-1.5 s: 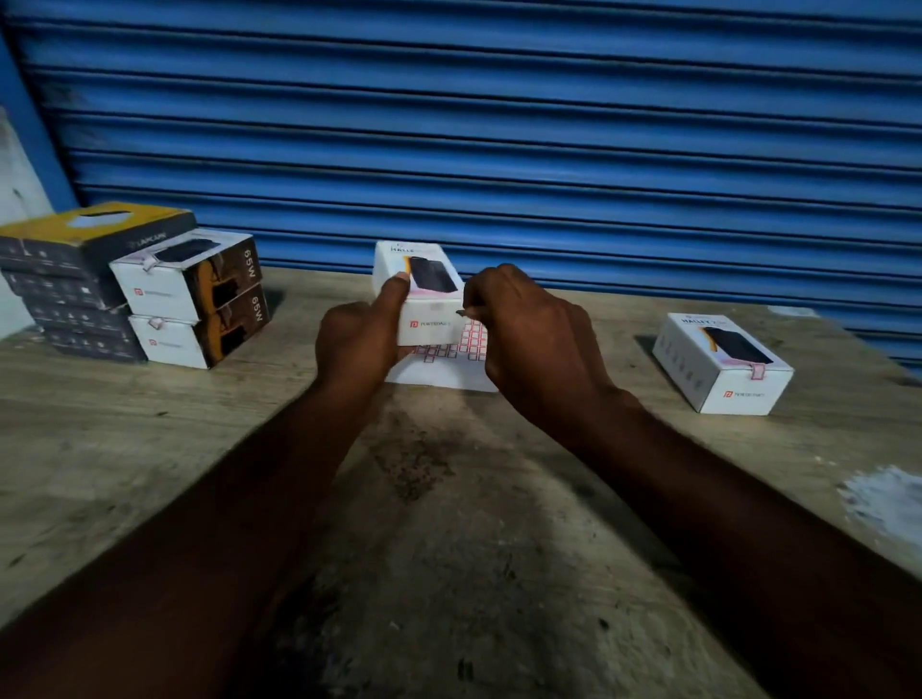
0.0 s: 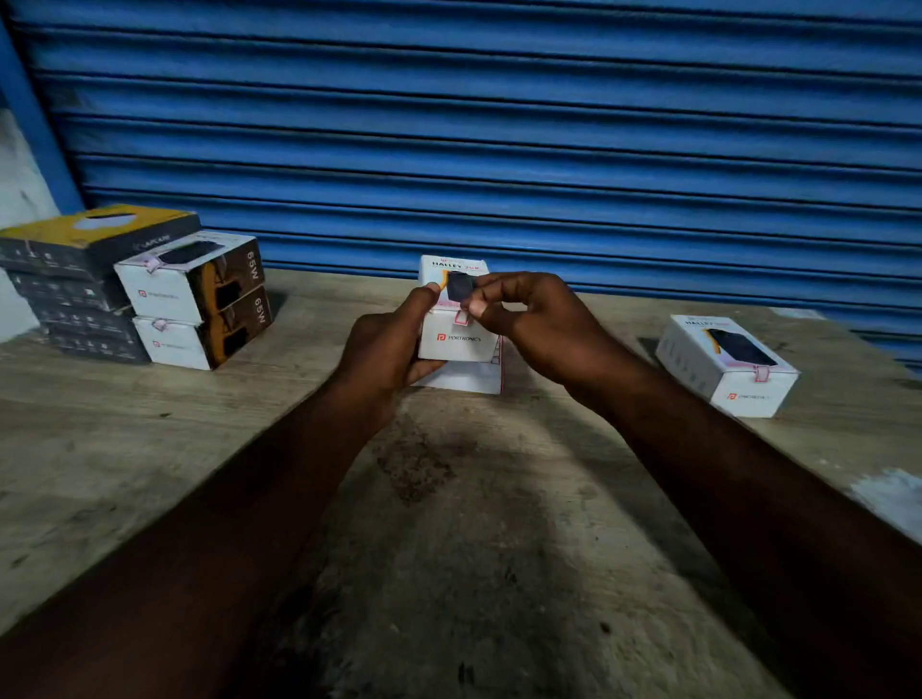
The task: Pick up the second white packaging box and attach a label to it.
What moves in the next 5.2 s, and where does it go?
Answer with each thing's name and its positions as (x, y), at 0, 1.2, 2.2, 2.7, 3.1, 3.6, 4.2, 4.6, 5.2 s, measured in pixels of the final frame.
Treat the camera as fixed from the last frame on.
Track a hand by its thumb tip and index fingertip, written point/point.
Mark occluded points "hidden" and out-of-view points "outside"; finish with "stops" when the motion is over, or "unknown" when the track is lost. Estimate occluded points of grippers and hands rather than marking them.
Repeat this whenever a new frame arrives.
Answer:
white Portronics power bank box: (457, 310) (464, 317) (468, 316) (466, 305) (525, 314) (492, 300) (465, 302) (467, 288) (470, 266)
small red-bordered label: (462, 317) (470, 317) (477, 315) (471, 321) (518, 350) (493, 326) (464, 302) (467, 302) (479, 310)
left hand: (437, 291)/(447, 312) (442, 293)/(452, 313) (456, 295)/(471, 290) (456, 303)/(463, 275) (495, 332)/(497, 269) (465, 305)/(470, 271) (466, 306)/(466, 287) (446, 296)/(439, 272) (454, 299)/(429, 269)
right hand: (469, 303)/(463, 311) (464, 325)/(467, 306) (481, 317)/(481, 298) (471, 318)/(487, 275) (509, 319)/(486, 291) (493, 285)/(485, 297) (487, 313)/(482, 263) (477, 323)/(485, 262) (474, 311)/(515, 270)

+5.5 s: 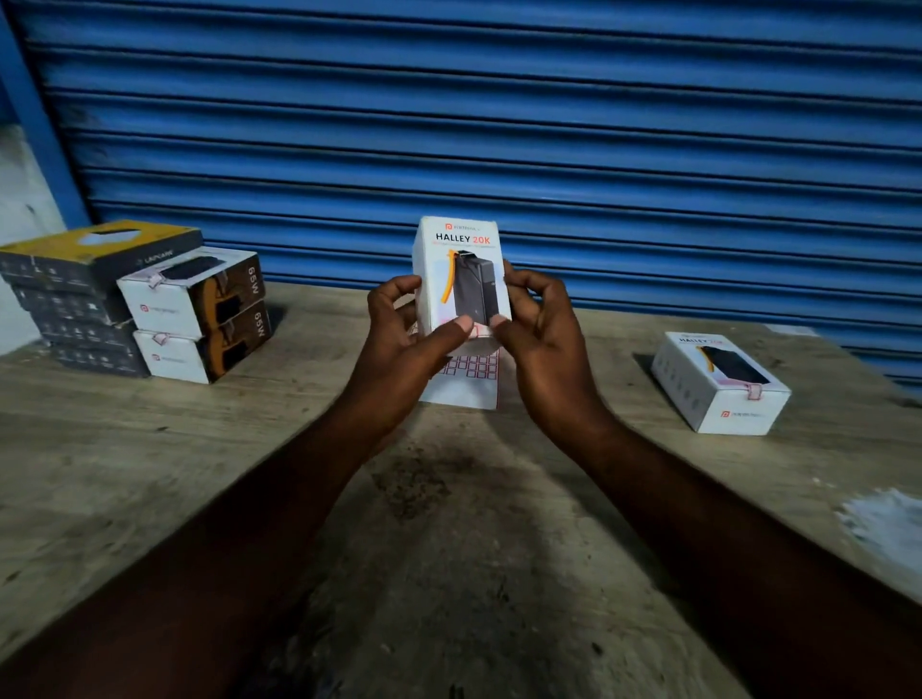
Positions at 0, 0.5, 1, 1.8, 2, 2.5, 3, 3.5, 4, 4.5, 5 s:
white Portronics power bank box: (461, 284) (463, 306) (467, 312) (462, 344) (465, 348) (465, 351) (477, 356) (483, 366) (486, 371) (488, 376) (497, 357)
small red-bordered label: (481, 331) (463, 310) hidden hidden hidden hidden hidden hidden hidden hidden hidden
small red-bordered label: hidden hidden hidden (471, 280) (471, 291) (473, 301) (483, 297) (495, 310) (497, 319) (503, 323) (504, 302)
left hand: (466, 320)/(424, 284) (467, 318)/(438, 294) (433, 318)/(439, 280) (463, 352)/(440, 297) (468, 363)/(432, 294) (475, 363)/(431, 289) (475, 332)/(464, 294) (484, 340)/(478, 303) (491, 345)/(483, 309) (497, 354)/(485, 313) (494, 346)/(462, 291)
right hand: (495, 322)/(506, 284) (480, 329)/(499, 292) (462, 321)/(470, 321) (507, 342)/(508, 281) (496, 326)/(481, 282) (482, 294)/(476, 290) (494, 280)/(485, 282) (496, 302)/(491, 306) (492, 315)/(493, 310) (497, 330)/(499, 317) (501, 319)/(521, 286)

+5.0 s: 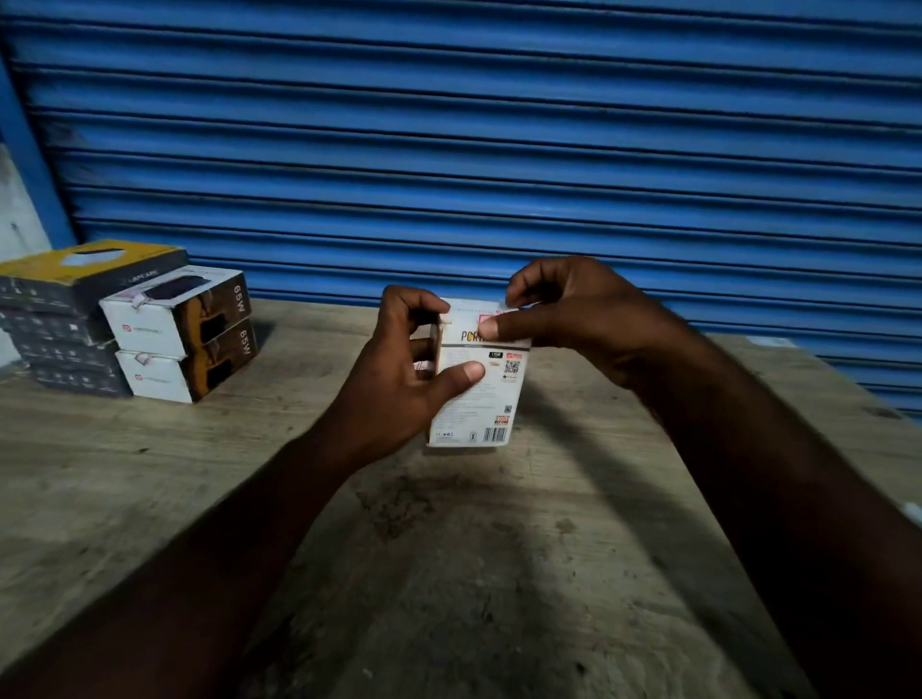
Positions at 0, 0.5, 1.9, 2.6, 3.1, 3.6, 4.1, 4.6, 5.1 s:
white Portronics power bank box: (480, 375) (469, 373) (465, 360) (460, 352) (464, 366) (464, 355) (456, 350) (470, 338) (461, 335)
small red-bordered label: (486, 321) (471, 319) hidden hidden (458, 343) (461, 319) (464, 302) (466, 285) hidden
left hand: (476, 364)/(444, 310) (464, 360)/(429, 311) (441, 339)/(421, 268) (428, 336)/(430, 277) (470, 347)/(412, 250) (445, 357)/(395, 236) (444, 330)/(408, 260) (472, 359)/(430, 274) (443, 343)/(448, 311)
right hand: (482, 339)/(502, 305) (483, 328)/(493, 297) (466, 327)/(464, 310) (448, 344)/(476, 301) (479, 290)/(468, 303) (446, 328)/(456, 306) (455, 356)/(465, 293) (465, 293)/(498, 290) (489, 316)/(490, 297)

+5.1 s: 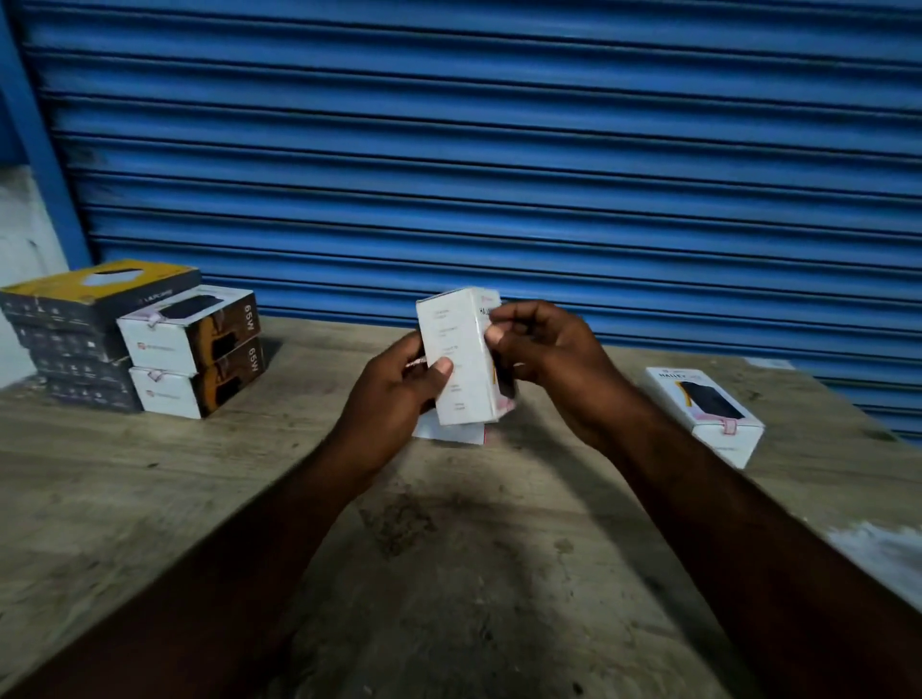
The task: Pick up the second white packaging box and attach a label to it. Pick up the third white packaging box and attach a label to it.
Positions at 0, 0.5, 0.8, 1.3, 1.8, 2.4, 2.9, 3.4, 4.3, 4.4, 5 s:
white Portronics power bank box: (464, 356) (495, 387) (523, 395) (650, 402) (721, 374) (722, 379) (776, 385) stops
white Portronics power bank box: (189, 327) (189, 327) (189, 327) (189, 327) (189, 327) (189, 327) (189, 327) (208, 324) (242, 320) (245, 319) (262, 320)
small red-bordered label: (503, 405) (523, 419) (541, 415) (692, 412) (768, 381) (761, 380) (815, 389) stops
small red-bordered label: (154, 319) (154, 319) (154, 319) hidden hidden hidden hidden hidden (141, 310) (147, 310) (194, 315)
left hand: (446, 363)/(452, 331) (447, 385)/(428, 354) (488, 380)/(480, 371) (659, 366)/(612, 378) (738, 332)/(679, 345) (709, 348)/(699, 370) (757, 345)/(731, 373) (509, 407)/(509, 382) (157, 350)/(144, 327) (170, 348)/(171, 334) (173, 318)/(184, 306)
right hand: (491, 337)/(492, 319) (483, 348)/(504, 357) (516, 345)/(536, 362) (651, 363)/(655, 360) (730, 328)/(718, 328) (740, 346)/(719, 358) (806, 339)/(780, 364) (590, 371)/(589, 346) (174, 364)/(200, 307) (180, 365)/(200, 312) (213, 357)/(228, 305)

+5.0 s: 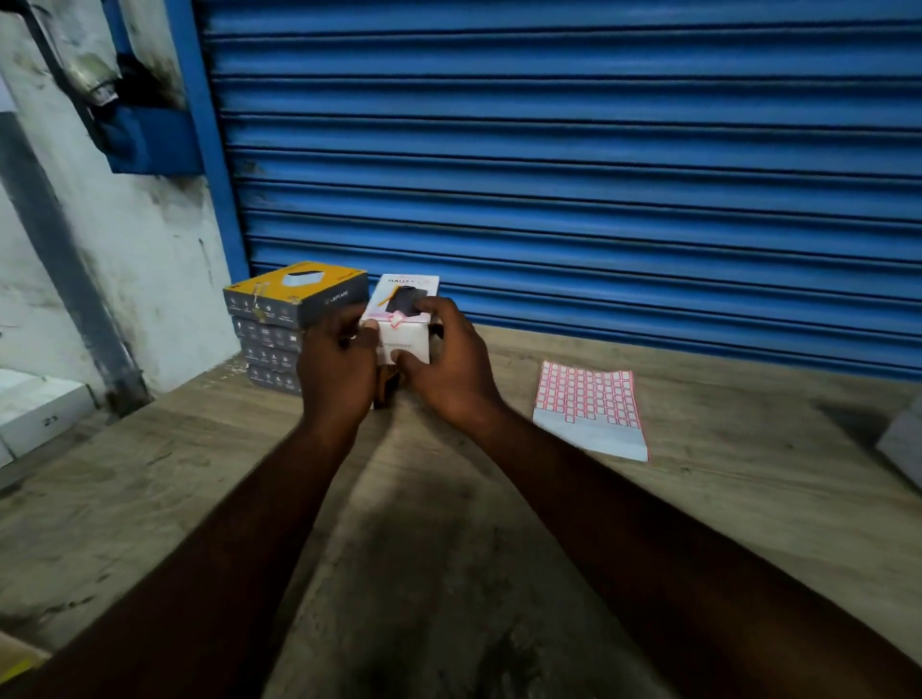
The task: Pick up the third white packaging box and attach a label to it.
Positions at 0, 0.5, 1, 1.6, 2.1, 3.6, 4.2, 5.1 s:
white Portronics power bank box: (402, 319) (646, 371) (660, 381) (630, 385) (625, 381) (552, 350) (516, 386) (537, 389)
sheet of red-bordered labels: (589, 409) (589, 409) (589, 409) (589, 409) (589, 409) (589, 409) (617, 419) (639, 400)
small red-bordered label: (396, 319) (636, 363) (662, 388) (664, 385) (681, 379) (618, 512) stops
left hand: (374, 320)/(379, 308) (607, 350)/(613, 363) (627, 377)/(635, 381) (610, 371)/(614, 382) (603, 367)/(610, 375) (550, 346)/(515, 349) (501, 370)/(477, 379) (609, 428)/(611, 427)
right hand: (400, 356)/(413, 308) (629, 398)/(643, 356) (668, 403)/(672, 381) (674, 388)/(667, 389) (680, 385)/(677, 375) (626, 490)/(615, 494) (636, 464)/(640, 445) (635, 462)/(643, 430)

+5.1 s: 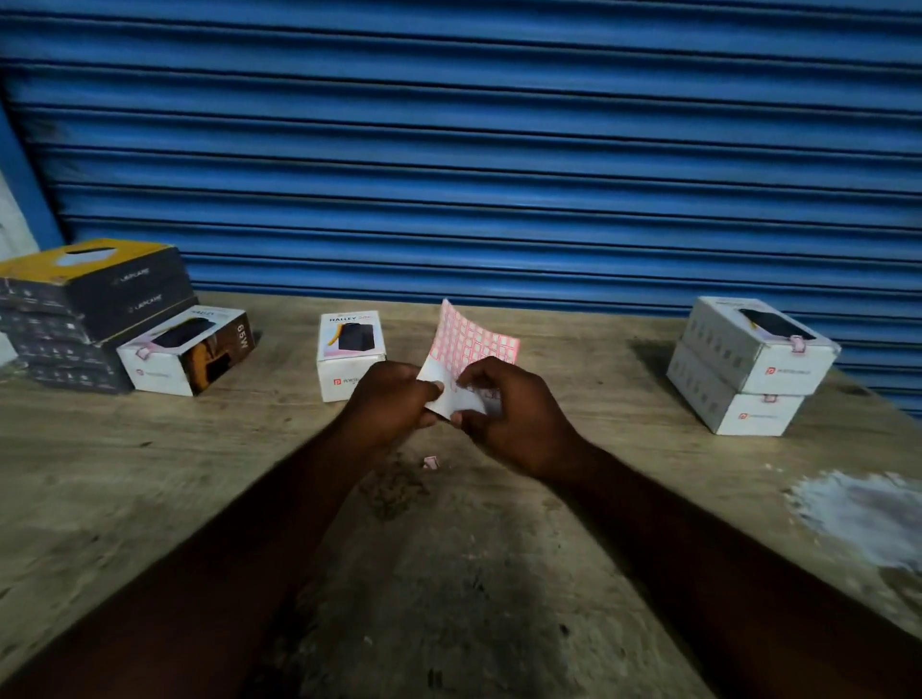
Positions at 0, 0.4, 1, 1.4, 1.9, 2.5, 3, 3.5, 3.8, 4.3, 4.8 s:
sheet of red-bordered labels: (467, 356) (487, 329) (476, 366) (485, 363) (470, 376) (468, 379) (471, 384) (470, 386) (473, 386) (475, 375) (466, 368)
left hand: (434, 386)/(440, 384) (446, 359)/(454, 354) (439, 366)/(452, 361) (438, 360)/(450, 364) (452, 361)/(453, 364) (449, 368)/(448, 365) (454, 363)/(458, 361) (452, 371)/(443, 372) (450, 374)/(445, 372) (450, 381)/(450, 371) (440, 377)/(445, 373)
right hand: (455, 414)/(462, 384) (456, 377)/(468, 353) (445, 393)/(456, 369) (443, 393)/(457, 374) (462, 377)/(461, 368) (477, 362)/(467, 359) (465, 371)/(461, 363) (466, 374)/(464, 367) (470, 371)/(464, 366) (476, 370)/(468, 369) (457, 390)/(452, 384)

